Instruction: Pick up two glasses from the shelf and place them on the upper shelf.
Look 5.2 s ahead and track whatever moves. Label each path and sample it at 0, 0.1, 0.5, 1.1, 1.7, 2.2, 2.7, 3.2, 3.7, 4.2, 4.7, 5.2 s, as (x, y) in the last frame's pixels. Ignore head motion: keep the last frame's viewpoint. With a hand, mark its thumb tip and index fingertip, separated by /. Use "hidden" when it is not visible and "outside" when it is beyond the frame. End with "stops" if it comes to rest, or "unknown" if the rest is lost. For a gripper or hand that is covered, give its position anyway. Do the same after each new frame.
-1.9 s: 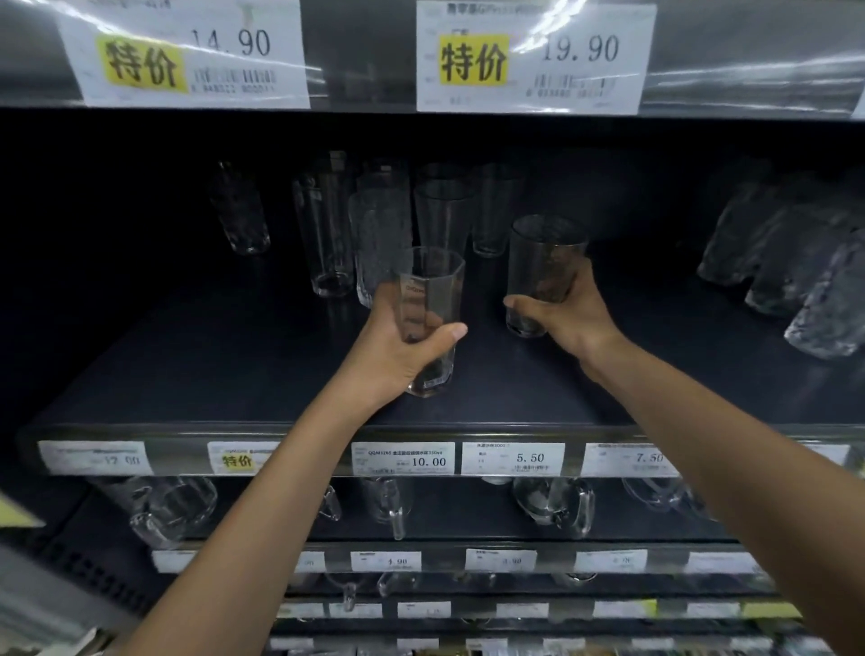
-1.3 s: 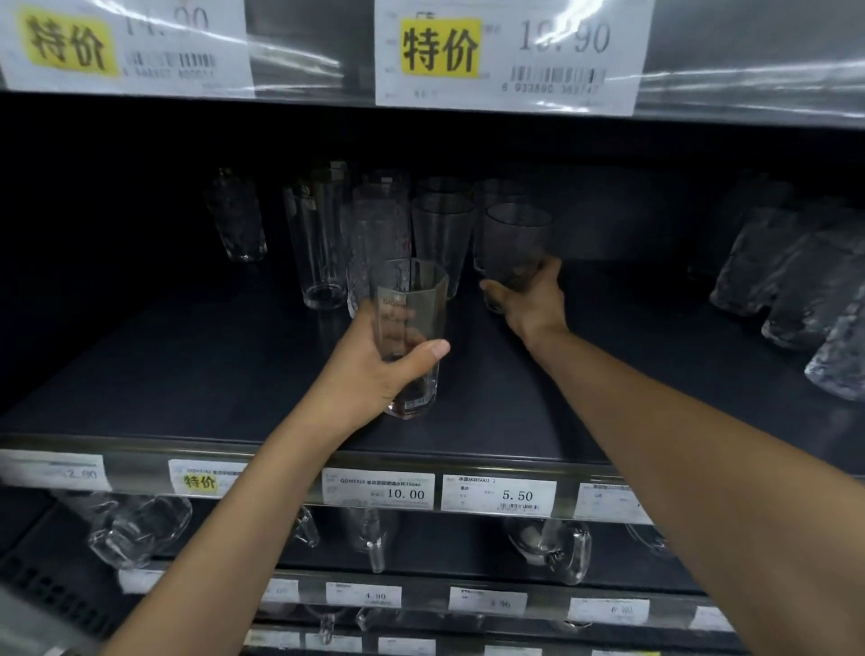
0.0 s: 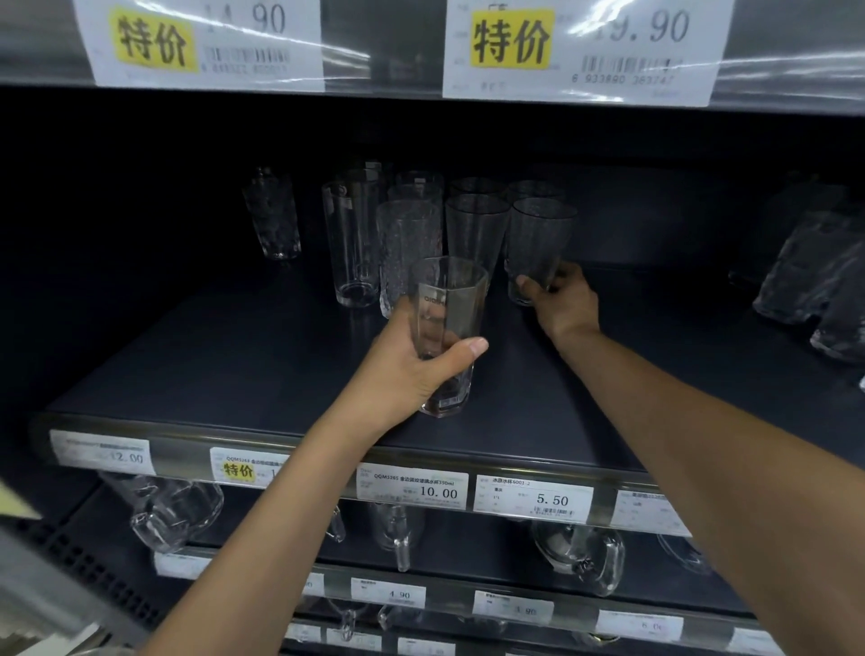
faceted clear glass: (447, 334) (449, 333) (445, 334) (593, 325) (619, 246) (587, 223) (582, 221) (578, 220) (577, 240) stops
left hand: (479, 345)/(451, 318) (479, 345)/(451, 320) (482, 347)/(450, 318) (629, 351)/(562, 321) (635, 279)/(591, 265) (594, 260)/(551, 241) (580, 257)/(543, 241) (576, 256)/(538, 241) (603, 292)/(562, 260) (601, 383)/(606, 376) (720, 424)/(758, 425) outside
right hand: (519, 274)/(548, 266) (519, 275)/(548, 266) (534, 318)/(547, 296) (695, 384)/(669, 351) (681, 381)/(669, 346) (688, 383)/(668, 346) (691, 385)/(667, 348) (690, 385)/(667, 349) (688, 380)/(669, 350) (684, 378)/(681, 354) outside outside

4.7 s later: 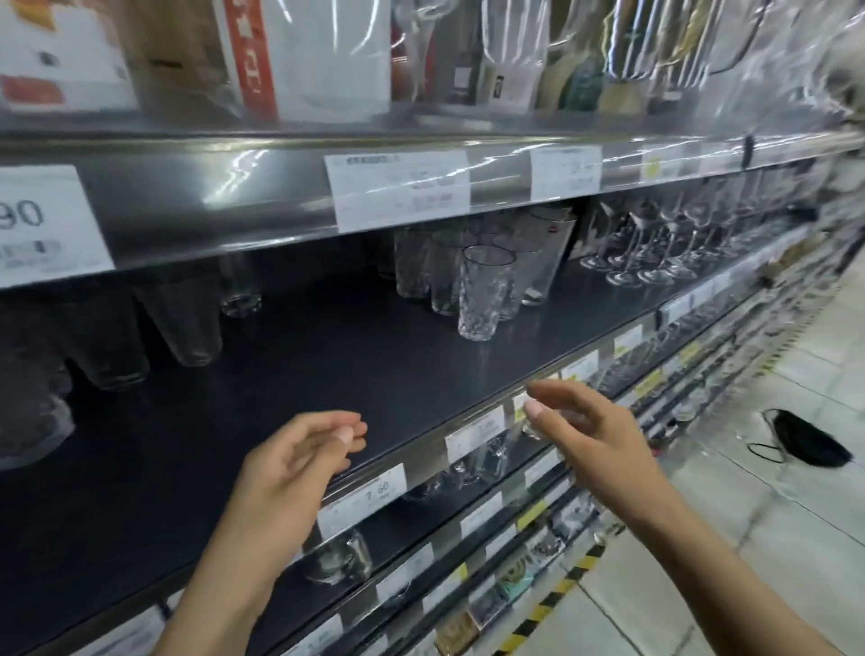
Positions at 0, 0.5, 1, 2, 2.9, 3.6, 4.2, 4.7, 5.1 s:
diamond-patterned glass: (482, 292) (482, 292) (479, 290) (510, 315) outside outside outside outside outside
tapered textured glass: (515, 277) (515, 277) (515, 277) (541, 295) (335, 530) (48, 502) outside (19, 516) (97, 417)
left hand: (345, 433)/(365, 423) (519, 364)/(534, 360) (503, 315)/(444, 307) (520, 309)/(466, 305) outside outside outside outside outside
right hand: (530, 408)/(521, 390) (646, 346)/(636, 335) (544, 301)/(537, 290) (514, 316)/(511, 291) (286, 539)/(223, 559) outside/(13, 489) outside/(39, 460) outside/(70, 438) (64, 469)/(124, 389)

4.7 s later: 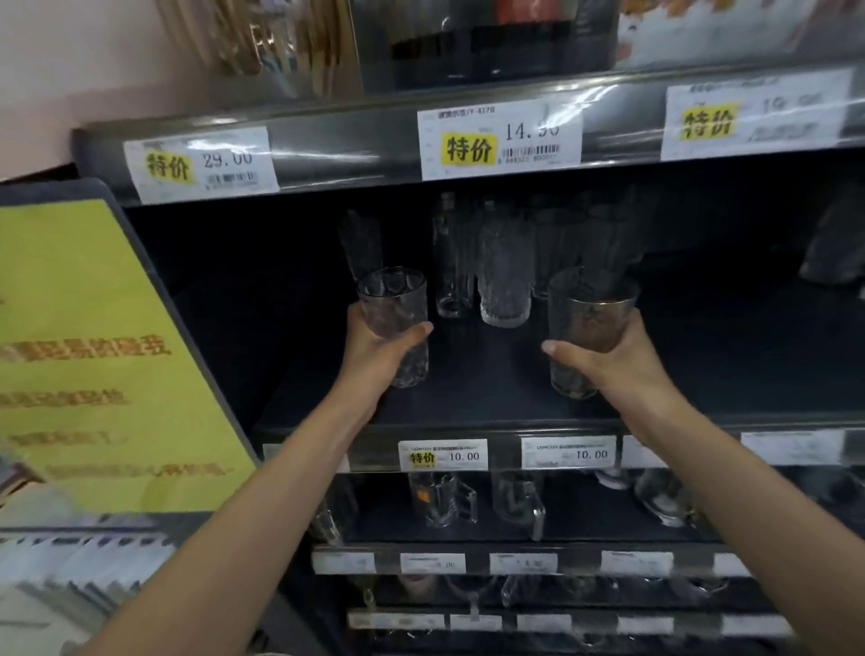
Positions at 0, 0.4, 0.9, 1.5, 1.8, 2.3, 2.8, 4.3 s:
diamond-patterned glass: (397, 326) (393, 289) (398, 261) (405, 246) (404, 244) (407, 243) (408, 243) (462, 254)
tapered textured glass: (587, 333) (582, 301) (578, 283) (570, 281) (567, 279) (567, 278) (568, 279) (616, 285)
left hand: (427, 325)/(402, 307) (416, 291)/(386, 280) (409, 269)/(388, 268) (409, 259)/(397, 265) (407, 258)/(401, 266) (403, 260)/(395, 269) (404, 259)/(398, 273) (622, 482)/(648, 489)
right hand: (545, 343)/(587, 304) (549, 331)/(582, 292) (546, 317)/(573, 282) (547, 317)/(569, 282) (546, 315)/(570, 282) (549, 314)/(572, 282) (550, 314)/(571, 283) outside

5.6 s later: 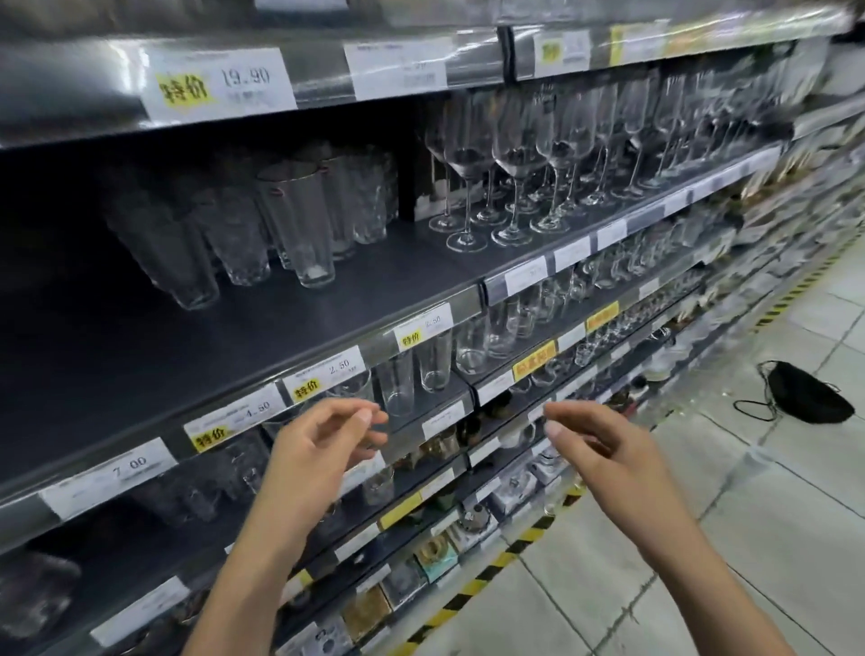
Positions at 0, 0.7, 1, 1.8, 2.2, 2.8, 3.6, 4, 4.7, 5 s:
tall gold-rimmed glass with red sticker: (300, 225) (300, 225) (292, 225) (305, 233) (334, 247) (267, 416) hidden hidden hidden hidden
diamond-patterned glass: (365, 196) (365, 196) (365, 196) (388, 206) (434, 208) (367, 284) outside outside outside outside
left hand: (362, 409)/(381, 404) (331, 260)/(299, 251) (336, 257)/(283, 249) (340, 256)/(306, 245) (372, 249)/(310, 243) (294, 386)/(198, 414) unknown
right hand: (542, 418)/(537, 404) (422, 246)/(421, 229) (374, 229)/(383, 211) (380, 232)/(385, 215) (417, 224)/(406, 209) (352, 281)/(301, 309) outside unknown

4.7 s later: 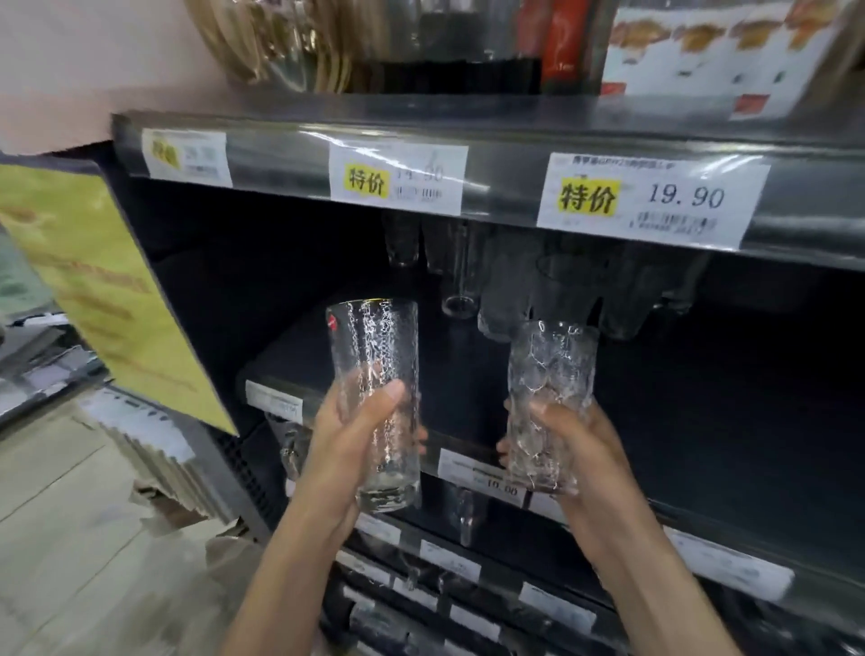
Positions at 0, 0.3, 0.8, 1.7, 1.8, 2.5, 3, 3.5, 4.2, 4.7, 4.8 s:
tall gold-rimmed glass with red sticker: (378, 403) (379, 383) (314, 422) (207, 379) (199, 374) (218, 359) (226, 363) (223, 364) (233, 363) (315, 393) (367, 416)
diamond-patterned glass: (549, 407) (558, 423) (461, 507) (375, 300) (372, 292) (390, 250) (385, 244) (386, 243) (383, 250) stops
left hand: (405, 396)/(380, 372) (402, 383)/(402, 357) (328, 419)/(351, 388) (230, 372)/(236, 345) (224, 371)/(221, 345) (240, 356)/(252, 338) (241, 362)/(267, 340) (246, 368)/(260, 341) (259, 360)/(269, 346) (343, 397)/(359, 368) (394, 416)/(401, 384)
right hand: (529, 406)/(537, 374) (533, 423)/(556, 393) (419, 520)/(506, 456) (346, 305)/(394, 280) (346, 298)/(392, 275) (371, 270)/(404, 253) (366, 263)/(395, 254) (368, 261)/(395, 253) (350, 327)/(367, 318) (528, 462)/(549, 445) (590, 490)/(607, 469)

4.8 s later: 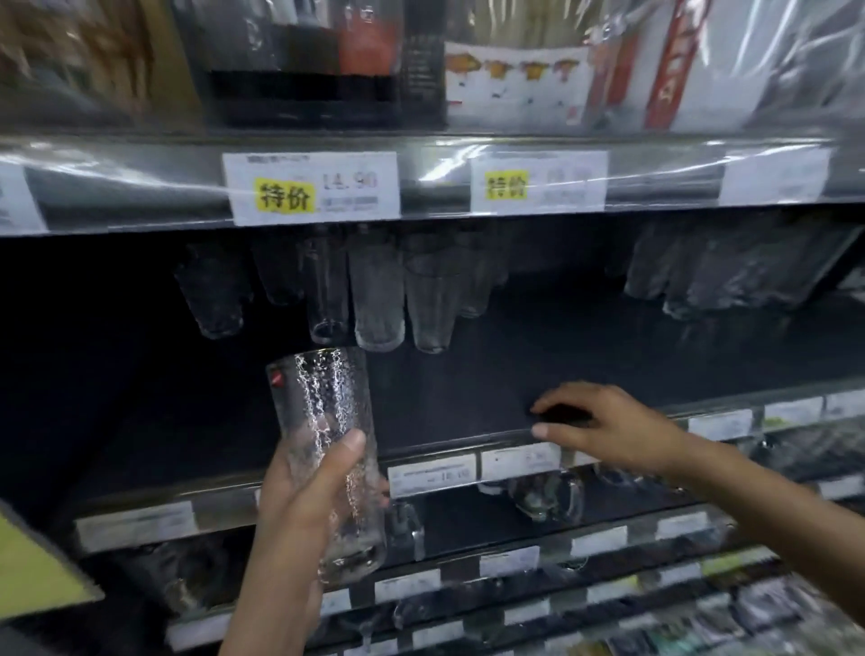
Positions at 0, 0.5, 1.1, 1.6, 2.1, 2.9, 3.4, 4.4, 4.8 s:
tall gold-rimmed glass with red sticker: (330, 463) (846, 399) (768, 296) (679, 280) (609, 252) (576, 234) (576, 236) (587, 239) (664, 241)
left hand: (365, 446)/(339, 418) (648, 390)/(568, 380) (678, 300)/(607, 285) (619, 298)/(578, 275) (576, 282)/(536, 270) (555, 265)/(513, 264) (552, 263)/(514, 264) (550, 266)/(519, 269) (590, 313)/(584, 318)
right hand: (537, 431)/(528, 414) (684, 423)/(638, 372) (704, 418)/(646, 369) (695, 418)/(644, 368) (700, 414)/(643, 367) (700, 414)/(642, 367) (701, 415)/(643, 365) (701, 415)/(645, 365) (697, 415)/(649, 369)

